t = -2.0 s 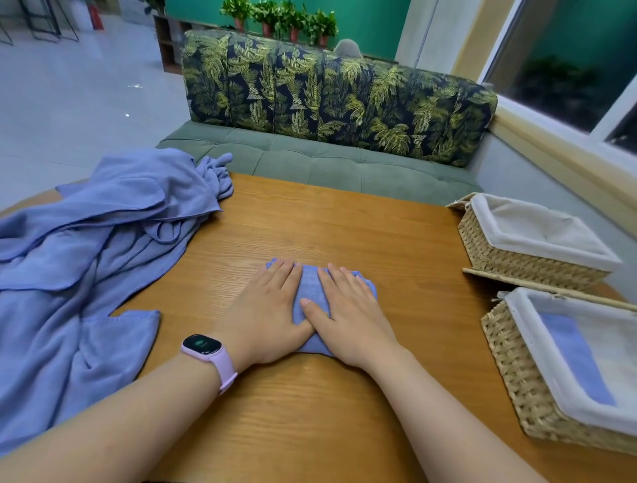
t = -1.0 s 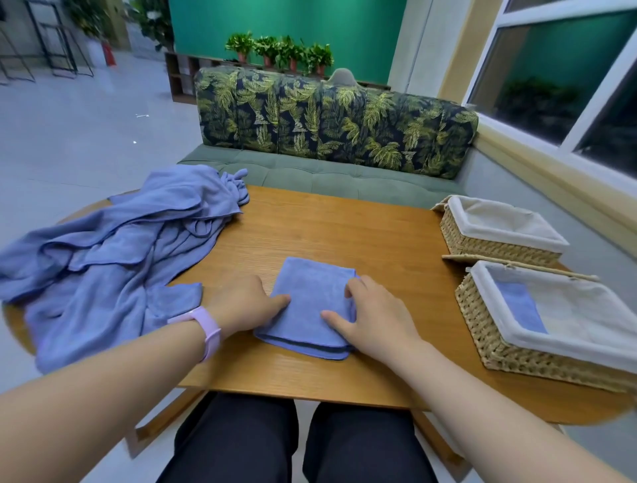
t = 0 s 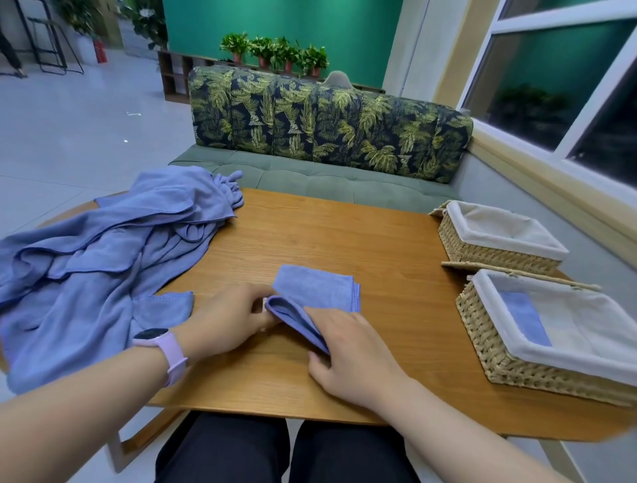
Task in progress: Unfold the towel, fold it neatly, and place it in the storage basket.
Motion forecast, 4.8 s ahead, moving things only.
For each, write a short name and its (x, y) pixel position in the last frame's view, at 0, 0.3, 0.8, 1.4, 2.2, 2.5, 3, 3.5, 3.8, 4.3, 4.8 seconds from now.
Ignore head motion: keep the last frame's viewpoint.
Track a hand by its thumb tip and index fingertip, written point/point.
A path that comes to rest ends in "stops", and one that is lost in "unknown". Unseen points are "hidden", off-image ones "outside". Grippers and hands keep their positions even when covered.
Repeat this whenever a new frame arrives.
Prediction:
blue folded towel: (313, 299) (315, 293) (316, 282) (329, 285) (314, 286) (312, 288) (324, 312) (428, 264) (570, 253) (627, 314) (603, 325)
left hand: (280, 313)/(288, 310) (292, 288)/(266, 312) (294, 261)/(270, 291) (327, 286)/(321, 261) (313, 271)/(325, 263) (305, 271)/(318, 266) (317, 282)/(298, 289) (414, 210)/(395, 224) (515, 238)/(498, 223) (624, 333)/(598, 282) (609, 360)/(582, 305)
right hand: (312, 352)/(304, 322) (337, 305)/(332, 298) (337, 275)/(354, 268) (334, 279)/(346, 270) (319, 278)/(321, 261) (319, 281)/(319, 266) (322, 302)/(338, 305) (419, 250)/(404, 262) (554, 242)/(527, 250) (603, 302)/(583, 312) (588, 328)/(586, 339)

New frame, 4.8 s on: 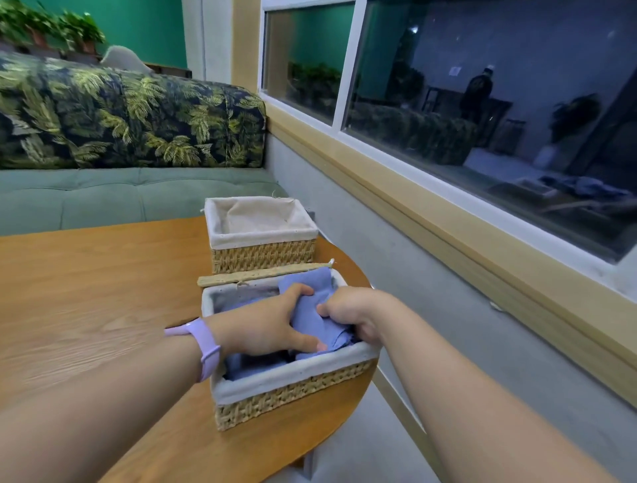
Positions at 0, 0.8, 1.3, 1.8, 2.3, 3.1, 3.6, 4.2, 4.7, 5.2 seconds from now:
blue folded towel: (315, 314) (321, 320) (312, 322) (263, 338) stops
left hand: (326, 347)/(314, 289) (328, 352)/(314, 298) (320, 348)/(305, 310) outside/(8, 308) outside outside outside outside outside outside
right hand: (321, 311)/(320, 323) (337, 343)/(353, 283) (317, 346)/(344, 304) (20, 303)/(63, 270) outside outside outside outside (2, 331)/(15, 359) outside

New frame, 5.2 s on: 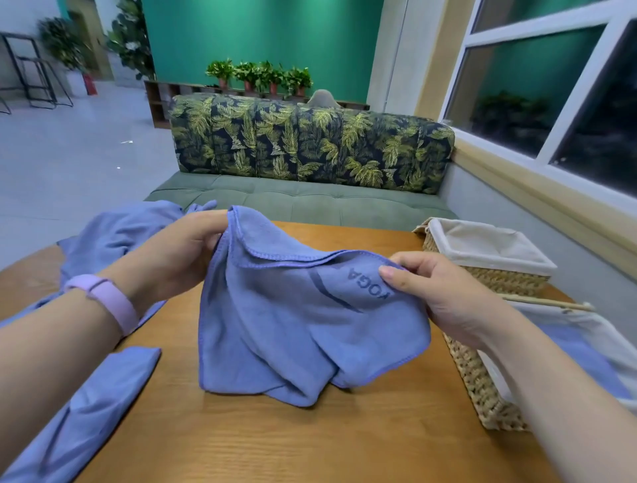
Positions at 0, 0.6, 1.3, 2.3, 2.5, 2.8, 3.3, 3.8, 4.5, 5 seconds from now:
blue YOGA FITNESS towel: (299, 314) (264, 329) (261, 312) (258, 329) (264, 336) (267, 345) (263, 353) (272, 340) (293, 313) (295, 311)
left hand: (252, 217)/(244, 232) (275, 246)/(263, 238) (255, 191)/(238, 218) (203, 186)/(223, 197) (218, 208)/(234, 219) (220, 264)/(225, 269) (237, 274)/(236, 274) (279, 305)/(262, 268) (285, 244)/(271, 236) (280, 238)/(268, 229)
right hand: (379, 269)/(382, 285) (284, 300)/(285, 280) (295, 278)/(286, 283) (367, 239)/(359, 249) (378, 266)/(357, 266) (351, 251)/(341, 251) (333, 270)/(342, 263) (301, 298)/(329, 275) (325, 254)/(333, 237) (328, 246)/(337, 231)

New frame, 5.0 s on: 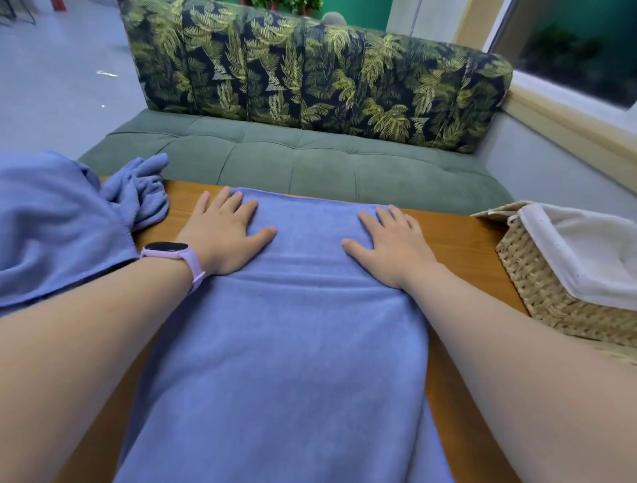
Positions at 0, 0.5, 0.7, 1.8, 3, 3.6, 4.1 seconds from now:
blue YOGA FITNESS towel: (294, 349) (293, 388) (293, 410) outside outside outside outside
left hand: (272, 225)/(253, 207) (247, 235)/(236, 218) (190, 256)/(189, 283) outside outside unknown
right hand: (349, 240)/(362, 214) (395, 254)/(404, 231) (427, 318)/(434, 299) outside outside unknown

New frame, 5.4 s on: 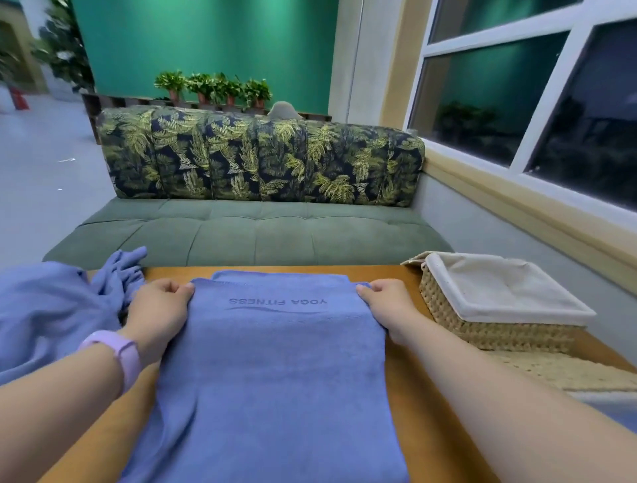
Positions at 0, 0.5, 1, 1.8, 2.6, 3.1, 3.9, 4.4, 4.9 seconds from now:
blue YOGA FITNESS towel: (279, 378) (277, 362) (282, 374) (265, 405) outside outside outside (275, 423) (278, 426)
left hand: (191, 284)/(187, 304) (209, 268)/(208, 279) (282, 294)/(271, 284) (240, 404)/(220, 355) outside outside outside (166, 351)/(156, 390) (241, 367)/(233, 369)
right hand: (359, 290)/(377, 298) (343, 267)/(349, 274) (297, 294)/(301, 290) (292, 408)/(315, 349) outside outside outside (358, 355)/(384, 373) (315, 373)/(308, 365)

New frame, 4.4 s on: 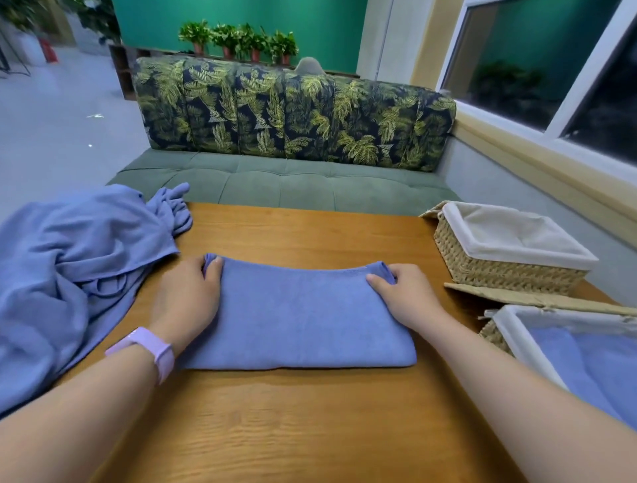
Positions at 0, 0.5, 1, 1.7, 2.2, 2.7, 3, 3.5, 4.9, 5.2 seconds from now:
blue YOGA FITNESS towel: (301, 317) (303, 318) (300, 321) (295, 352) (268, 389) (289, 367) (291, 374) (287, 372) (286, 365) (291, 338)
left hand: (215, 255)/(209, 283) (276, 270)/(268, 273) (289, 309)/(258, 270) (271, 337)/(245, 291) (288, 309)/(270, 295) (336, 313)/(337, 281) (302, 332)/(303, 314) (232, 474)/(253, 426) (230, 379)/(214, 414) (241, 301)/(230, 336)
right hand: (372, 275)/(393, 288) (335, 282)/(329, 278) (320, 312)/(340, 274) (323, 334)/(341, 294) (314, 413)/(337, 382) (299, 467)/(306, 401) (306, 467)/(302, 391) (317, 469)/(300, 401) (348, 402)/(344, 408) (337, 311)/(338, 316)

